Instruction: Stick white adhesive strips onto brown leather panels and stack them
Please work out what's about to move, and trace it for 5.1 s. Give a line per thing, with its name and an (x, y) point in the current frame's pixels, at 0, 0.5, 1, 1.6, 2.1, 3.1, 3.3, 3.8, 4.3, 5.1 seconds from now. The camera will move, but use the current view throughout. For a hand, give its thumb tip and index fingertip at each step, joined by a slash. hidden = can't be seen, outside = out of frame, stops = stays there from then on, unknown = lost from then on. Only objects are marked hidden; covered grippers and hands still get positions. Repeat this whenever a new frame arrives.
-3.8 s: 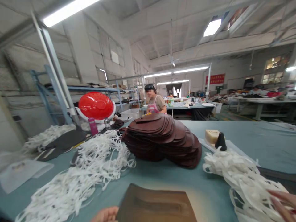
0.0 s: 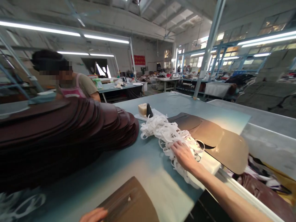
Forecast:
wide white adhesive strip: hidden (171, 151) (133, 150) outside outside outside outside outside outside outside
right hand: (175, 150)/(171, 151) (172, 153)/(171, 147) (169, 147)/(168, 143) outside (131, 218)/(135, 221) (135, 194)/(139, 199) (136, 193)/(138, 198) (139, 193)/(140, 195) outside outside

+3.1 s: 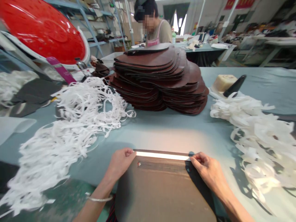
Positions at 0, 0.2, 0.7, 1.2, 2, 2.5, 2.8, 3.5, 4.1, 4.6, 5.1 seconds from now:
wide white adhesive strip: (163, 156) (161, 156) (161, 156) (156, 155) (165, 156) (160, 158) (160, 156) (155, 151) (152, 153) stops
narrow white adhesive strip: hidden hidden hidden hidden hidden hidden hidden hidden (124, 115) (148, 122) (149, 119)
left hand: (135, 153)/(133, 157) (136, 152)/(133, 158) (135, 152)/(131, 153) (144, 164)/(148, 154) (135, 159)/(140, 146) (136, 158)/(140, 147) (138, 159)/(146, 151) (133, 153)/(141, 145) (116, 126)/(119, 117) (114, 116)/(117, 112) (145, 123)/(149, 124)
right hand: (193, 158)/(193, 163) (194, 158)/(194, 163) (195, 160)/(196, 162) (170, 161)/(168, 159) (142, 154)/(139, 151) (189, 167)/(182, 163) (156, 160)/(153, 155) (180, 154)/(183, 153) (127, 118)/(128, 117) (156, 121)/(159, 125) (157, 113)/(157, 117)

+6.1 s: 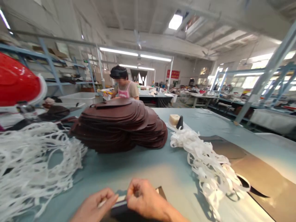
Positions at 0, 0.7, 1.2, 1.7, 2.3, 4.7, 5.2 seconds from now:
narrow white adhesive strip: (119, 199) outside outside outside (120, 220) outside outside
left hand: (116, 198)/(108, 213) outside outside outside outside (80, 217)/(80, 206) outside/(82, 219)
right hand: (131, 199)/(131, 200) (155, 218)/outside (155, 221)/outside (156, 217)/outside (158, 216)/outside unknown

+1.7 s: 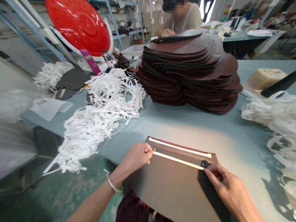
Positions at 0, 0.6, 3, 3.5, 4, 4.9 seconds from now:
narrow white adhesive strip: (178, 160) (184, 158) (166, 150) (166, 150) (167, 151) (153, 146)
left hand: (151, 153)/(151, 156) (152, 151)/(152, 152) (146, 136)/(145, 130) (148, 142)/(147, 138) (147, 141)/(151, 135) (148, 143)/(154, 138)

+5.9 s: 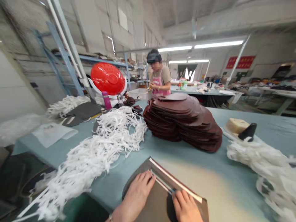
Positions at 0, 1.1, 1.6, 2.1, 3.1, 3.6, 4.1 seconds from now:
brown leather panel with slot: (162, 200) (162, 200) (162, 200) (162, 200) (161, 201) (168, 184) (162, 176)
narrow white adhesive strip: (165, 187) (176, 192) (175, 193) (175, 194) (171, 191) (170, 193) (150, 193)
left hand: (146, 183)/(156, 176) (150, 190)/(160, 183) (171, 204)/(171, 188) (167, 205)/(170, 189) (178, 217)/(172, 191) (156, 181)/(158, 174) (115, 168)/(120, 163)
right hand: (179, 200)/(171, 197) (191, 217)/(186, 209) (197, 221)/(188, 208) (195, 216)/(187, 207) (199, 207)/(194, 196) unknown

